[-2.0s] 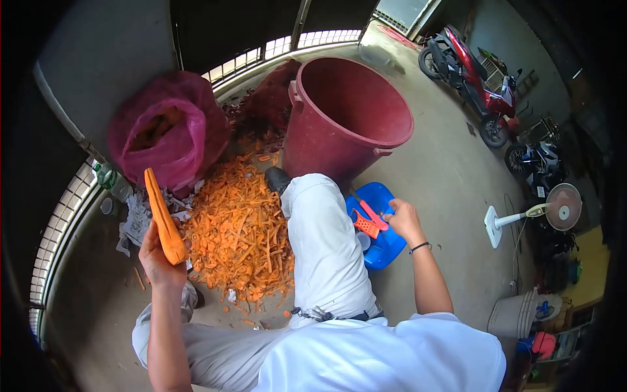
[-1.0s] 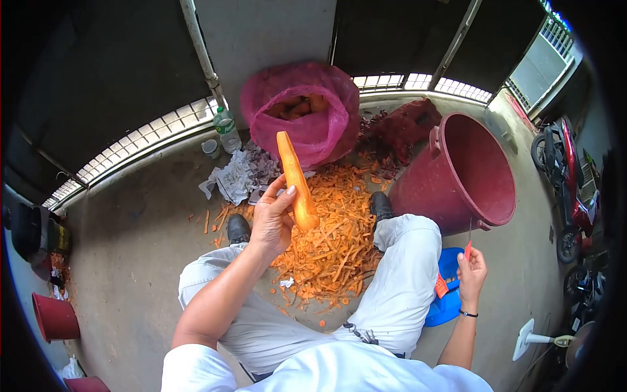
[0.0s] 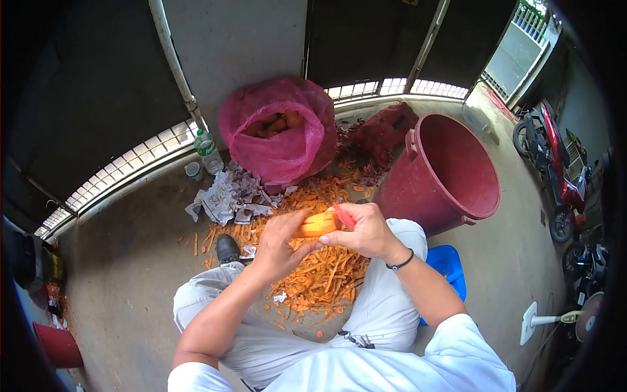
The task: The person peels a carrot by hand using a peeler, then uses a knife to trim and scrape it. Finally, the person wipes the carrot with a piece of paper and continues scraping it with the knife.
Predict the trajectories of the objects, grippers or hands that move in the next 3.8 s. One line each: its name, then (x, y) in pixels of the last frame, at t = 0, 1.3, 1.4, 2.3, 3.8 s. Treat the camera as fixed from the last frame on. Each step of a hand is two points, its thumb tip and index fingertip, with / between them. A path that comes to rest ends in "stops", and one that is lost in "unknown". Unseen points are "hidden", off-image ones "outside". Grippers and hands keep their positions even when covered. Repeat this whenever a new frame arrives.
peeled carrot: (313, 225) (315, 242) (312, 241) (318, 249) (267, 215)
pink-handled knife: (344, 217) (344, 236) (345, 230) (355, 211) (309, 223)
left hand: (316, 246)/(306, 209) (316, 262)/(312, 227) (315, 262)/(312, 228) (299, 222)/(318, 231) (242, 199)/(264, 191)
right hand: (327, 237)/(328, 217) (350, 249)/(352, 238) (353, 241)/(355, 231) (344, 238)/(329, 213) (309, 230)/(308, 216)

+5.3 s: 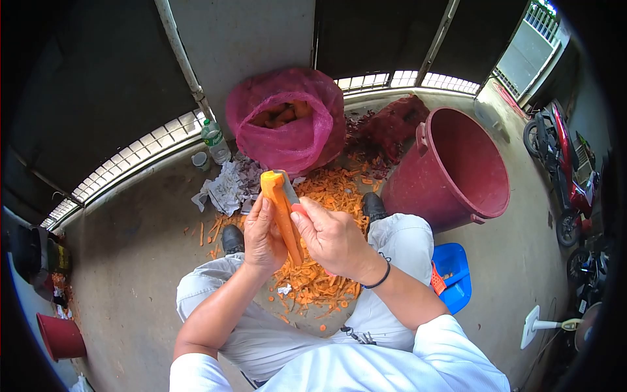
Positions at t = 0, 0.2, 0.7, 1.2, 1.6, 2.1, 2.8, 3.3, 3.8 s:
peeled carrot: (282, 214) (283, 215) (265, 201) (279, 207) (276, 205) (255, 198) (307, 233) stops
pink-handled knife: (297, 208) (297, 207) (300, 223) (295, 201) (291, 208) (317, 218) (348, 187) (363, 181) (360, 183)
left hand: (264, 202)/(275, 184) (264, 198)/(276, 184) (240, 188)/(256, 177) (265, 200)/(269, 176) (260, 198)/(269, 179) (231, 185)/(249, 172) (299, 204)/(313, 205) (304, 212)/(318, 215) (295, 211)/(313, 211)
right hand: (296, 218)/(297, 201) (296, 217)/(298, 207) (299, 235)/(300, 222) (296, 214)/(300, 189) (293, 220)/(296, 200) (307, 240)/(313, 222) (326, 204)/(339, 178) (338, 195)/(347, 174) (345, 190)/(354, 185)

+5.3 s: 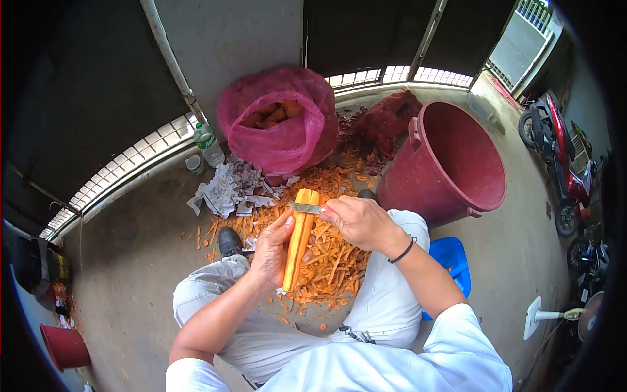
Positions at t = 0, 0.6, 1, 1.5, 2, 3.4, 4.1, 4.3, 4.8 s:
peeled carrot: (300, 236) (303, 239) (301, 237) (305, 241) (304, 240) (305, 218) (222, 178) (213, 173) (222, 165)
pink-handled knife: (322, 211) (342, 186) (328, 212) (343, 192) (356, 177) (350, 219) (306, 186) (281, 277) (279, 279)
left hand: (289, 217)/(302, 209) (293, 224)/(304, 208) (290, 218)/(303, 207) (295, 225)/(307, 208) (292, 222)/(304, 207) (251, 192)/(285, 193) (209, 180)/(216, 175) (198, 180)/(205, 173) (208, 179)/(213, 171)
right hand: (325, 216)/(333, 212) (342, 193)/(347, 191) (331, 218)/(339, 212) (343, 200)/(355, 196) (356, 184)/(364, 183) (331, 241)/(328, 220) (294, 182)/(296, 186) (281, 281)/(286, 282) (275, 287)/(280, 285)

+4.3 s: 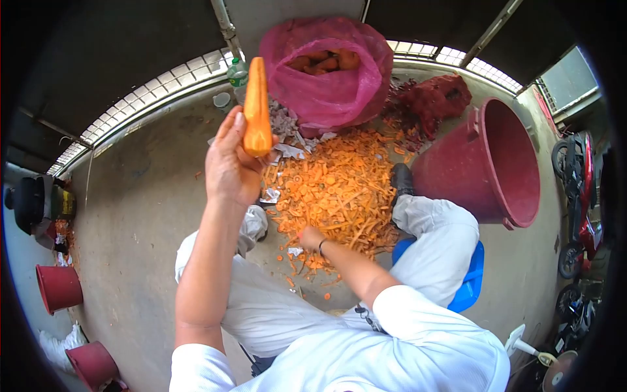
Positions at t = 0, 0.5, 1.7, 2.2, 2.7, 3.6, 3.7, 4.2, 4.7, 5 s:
peeled carrot: (257, 110) (272, 102) (328, 121) (338, 127) (339, 124) (324, 111) (321, 110) (310, 115) (318, 124) (339, 135)
pink-handled knife: (299, 238) (295, 240) (353, 160) (354, 161) (357, 162) (391, 152) (383, 163) (379, 153) (385, 126) (392, 114)
small crumpled white paper: (295, 252) (286, 244) (333, 148) (331, 154) (333, 151) (376, 163) (371, 178) (365, 197) hidden hidden
left hand: (236, 116)/(245, 109) (251, 116)/(257, 107) (321, 145)/(309, 130) (330, 154)/(316, 137) (332, 153)/(314, 136) (320, 139)/(320, 111) (318, 136)/(314, 107) (288, 127)/(309, 116) (297, 129)/(314, 115) (322, 141)/(332, 121)
right hand: (298, 243)/(302, 245) (289, 247)/(294, 246) (342, 161)/(341, 144) (338, 161)/(340, 152) (343, 161)/(344, 151) (382, 159)/(381, 159) (377, 169)/(377, 171) (372, 154)/(374, 154) (383, 130)/(370, 119) (391, 119)/(378, 107)

